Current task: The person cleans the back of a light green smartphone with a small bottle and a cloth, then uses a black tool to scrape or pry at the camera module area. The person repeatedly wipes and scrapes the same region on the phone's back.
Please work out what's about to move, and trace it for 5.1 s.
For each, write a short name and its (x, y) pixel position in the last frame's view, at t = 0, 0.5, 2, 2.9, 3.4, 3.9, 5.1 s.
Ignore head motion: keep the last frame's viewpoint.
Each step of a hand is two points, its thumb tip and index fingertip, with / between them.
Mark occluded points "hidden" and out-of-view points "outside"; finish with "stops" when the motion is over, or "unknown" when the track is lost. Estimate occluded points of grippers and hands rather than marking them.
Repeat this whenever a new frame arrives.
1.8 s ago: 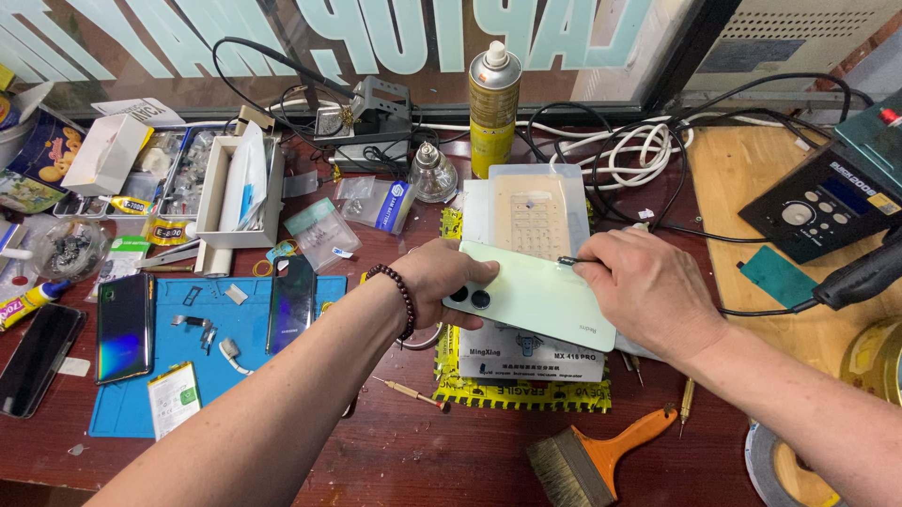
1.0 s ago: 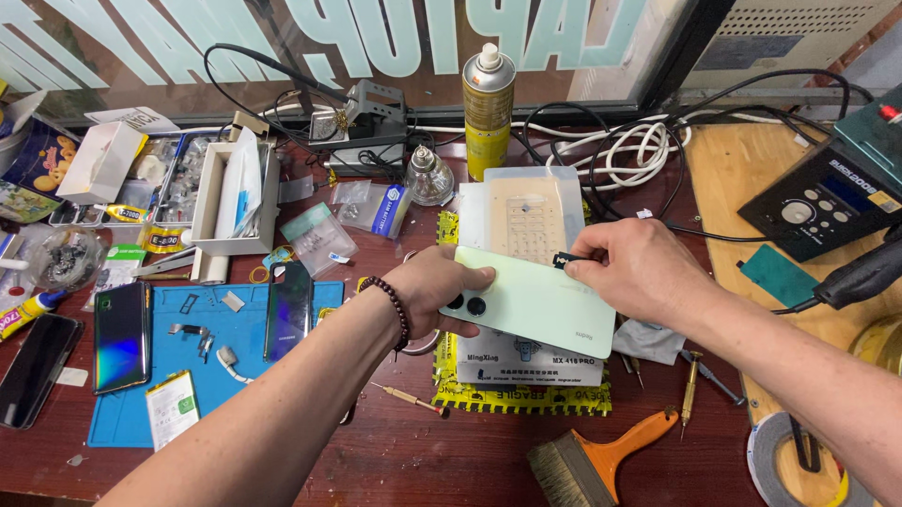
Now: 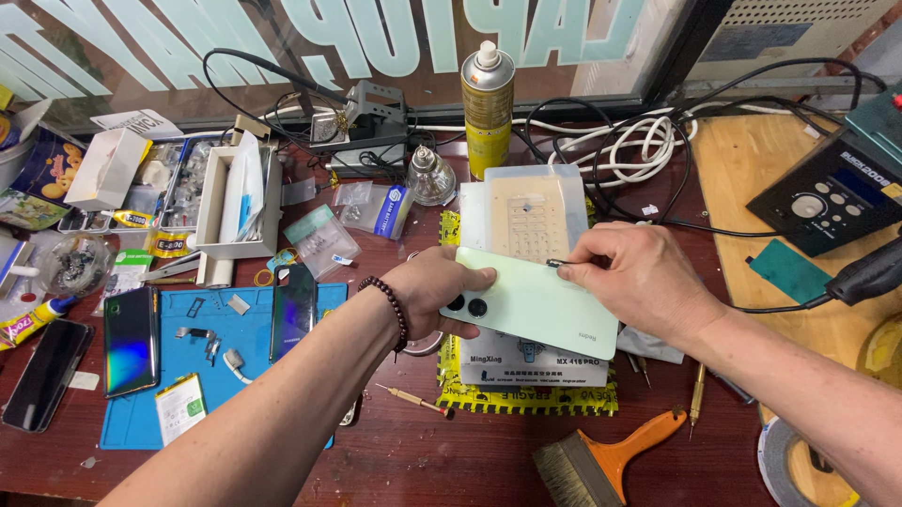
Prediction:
light green smartphone: (533, 301) (533, 302) (528, 296) (530, 300) (528, 299) (522, 297) (511, 299)
left hand: (496, 274)/(493, 272) (495, 274)/(491, 275) (491, 269)/(486, 268) (493, 272)/(488, 270) (492, 271)/(487, 270) (483, 270)/(482, 264) (485, 244)/(449, 220)
right hand: (569, 272)/(579, 267) (565, 272)/(574, 271) (562, 267)/(568, 259) (560, 268)/(564, 266) (558, 268)/(568, 264) (626, 244)/(617, 237) (582, 300)/(578, 288)

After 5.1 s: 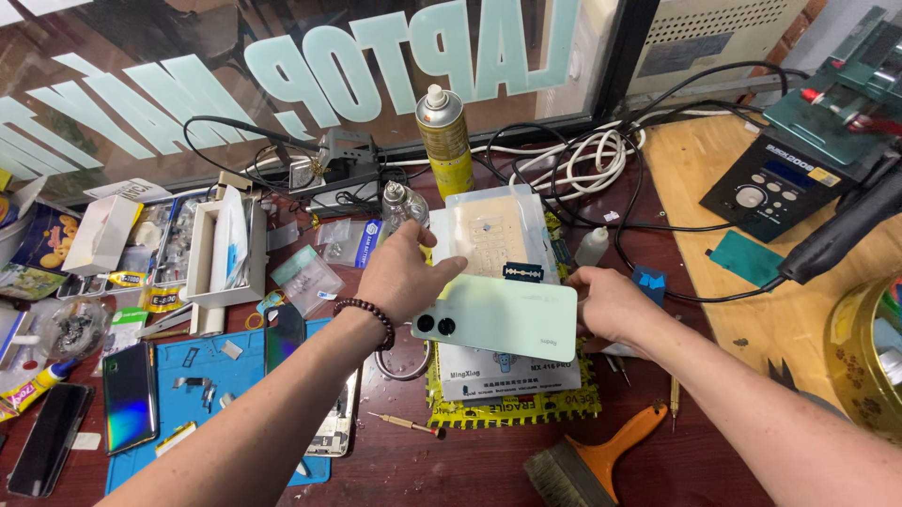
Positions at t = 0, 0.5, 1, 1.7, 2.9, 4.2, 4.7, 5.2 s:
small clear plastic pick: hidden hidden hidden hidden hidden (504, 225) (503, 201) hidden
left hand: (462, 265)/(426, 247) (513, 287)/(497, 256) (447, 291)/(433, 289) (435, 280)/(425, 277) (459, 284)/(457, 277) (478, 282)/(474, 278) (505, 272)/(493, 242) (527, 275)/(528, 265)
right hand: (565, 309)/(561, 297) (564, 324)/(562, 305) (585, 287)/(578, 289) (607, 289)/(604, 294) (598, 329)/(593, 300) (507, 221)/(509, 173) (509, 200)/(508, 191) (553, 272)/(550, 270)

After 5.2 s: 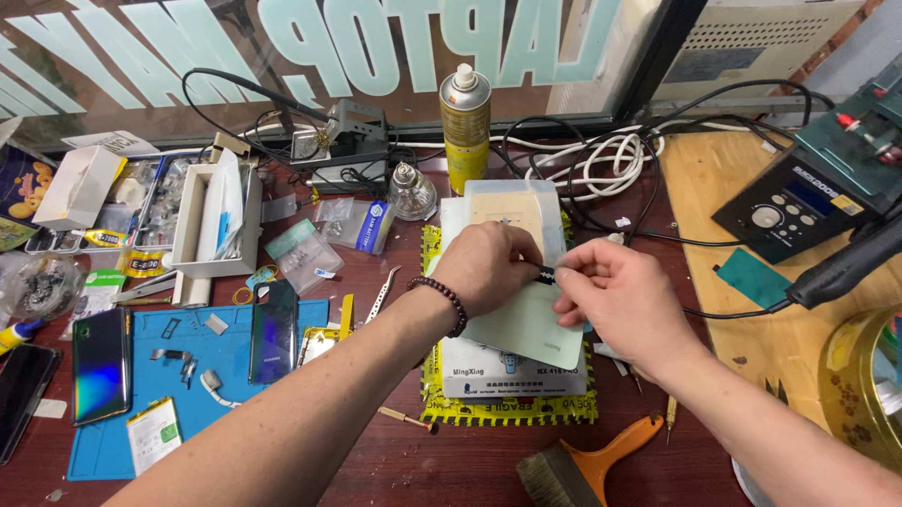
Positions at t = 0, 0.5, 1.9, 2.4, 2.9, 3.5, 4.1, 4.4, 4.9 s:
black razor blade: (540, 275) (540, 273) (534, 264) (528, 262) (526, 261) stops
left hand: (532, 273)/(534, 263) (527, 270)/(528, 263) (519, 263)/(527, 262) (508, 261)/(522, 261) stops
right hand: (561, 273)/(557, 271) (564, 287)/(561, 288) (548, 272)/(543, 266) (542, 269)/(536, 266) (537, 270)/(534, 267) (535, 274)/(534, 264) (529, 272)/(528, 270) stops

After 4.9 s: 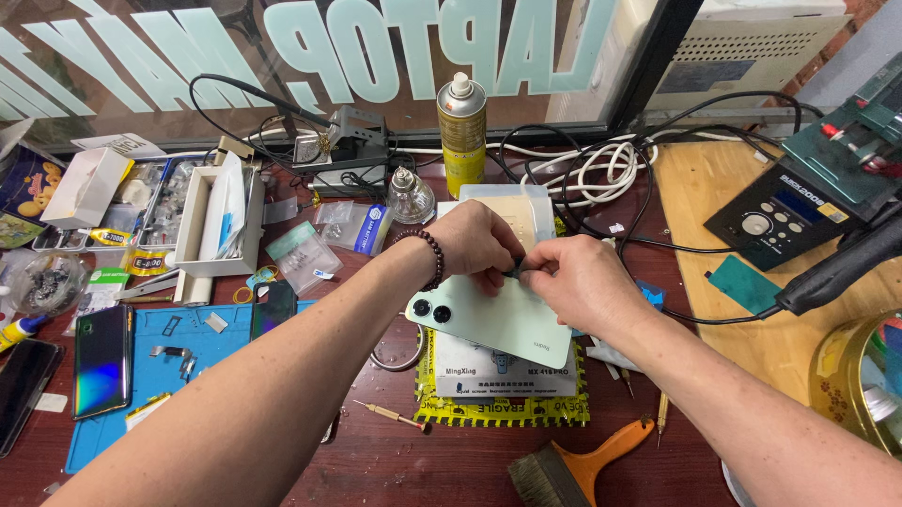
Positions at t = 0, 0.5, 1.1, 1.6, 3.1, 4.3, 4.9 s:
black razor blade: (513, 266) (514, 265) (514, 266) (513, 266) (512, 266) (417, 270) hidden
left hand: (506, 263)/(517, 261) (509, 261)/(519, 260) (508, 261)/(518, 258) (508, 260)/(513, 257) (507, 259)/(511, 258) (405, 264)/(404, 258) (449, 304)/(444, 300)
right hand: (526, 280)/(526, 277) (527, 276)/(528, 273) (533, 269)/(527, 256) (530, 273)/(528, 262) (525, 274)/(520, 264) stops

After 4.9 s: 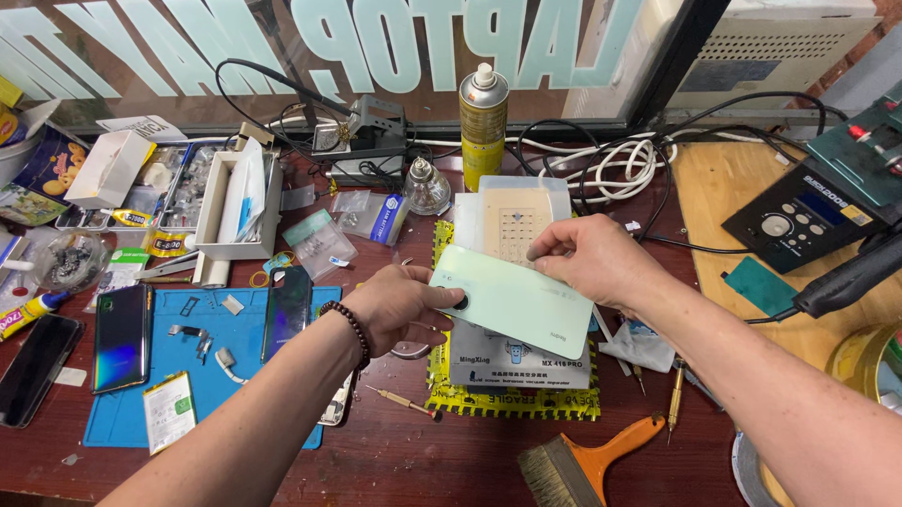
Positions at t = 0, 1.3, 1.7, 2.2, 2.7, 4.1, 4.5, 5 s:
light green smartphone: (512, 301) (512, 301) (511, 300) (513, 300) (503, 293) (486, 237) (488, 209) (508, 238)
small clear plastic pick: (531, 262) (530, 260) (532, 259) (536, 259) (533, 260) (608, 195) (595, 198) (577, 202)
left hand: (461, 295)/(456, 292) (479, 288)/(474, 278) (479, 289)/(474, 277) (471, 276)/(473, 275) (460, 249)/(469, 257) (468, 211)/(492, 211) (485, 237)/(486, 202) (466, 250)/(478, 182)
right hand: (538, 268)/(534, 262) (538, 263)/(535, 254) (537, 260)/(533, 247) (539, 262)/(532, 248) (537, 264)/(533, 261) (604, 194)/(606, 190) (587, 199)/(564, 228) (597, 205)/(588, 205)

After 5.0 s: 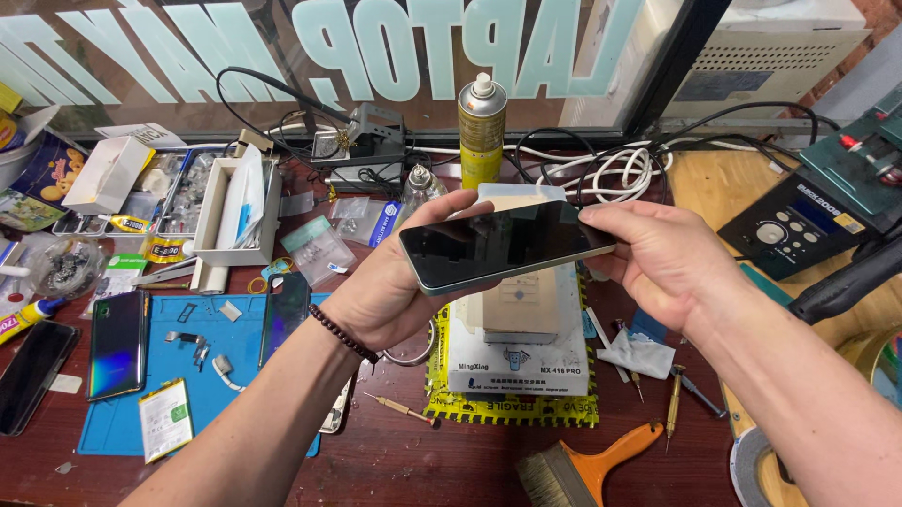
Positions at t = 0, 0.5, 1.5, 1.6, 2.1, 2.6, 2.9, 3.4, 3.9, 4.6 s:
light green smartphone: (507, 245) (500, 232) (507, 270) stops
black razor blade: hidden hidden (437, 294) (436, 293) (414, 264) (532, 252) (601, 202) (588, 211) (571, 224) (556, 239)
small clear plastic pick: (575, 210) (564, 192) (578, 216) (579, 217) (546, 185) (537, 236) hidden hidden hidden hidden
left hand: (465, 257)/(477, 189) (469, 236)/(469, 240) (438, 310)/(439, 282) (436, 308)/(437, 284) (412, 258)/(408, 257) (524, 246)/(522, 245) (517, 193)/(522, 179) (416, 195)/(410, 196) (502, 276)/(480, 226) (517, 317)/(504, 245)
right hand: (595, 212)/(586, 213) (578, 187)/(580, 227) (581, 220)/(579, 215) (584, 225)/(586, 220) (554, 203)/(549, 190) (544, 250)/(536, 228) (611, 207)/(605, 195) (598, 218)/(595, 206) (583, 229)/(584, 220) (567, 246)/(570, 239)

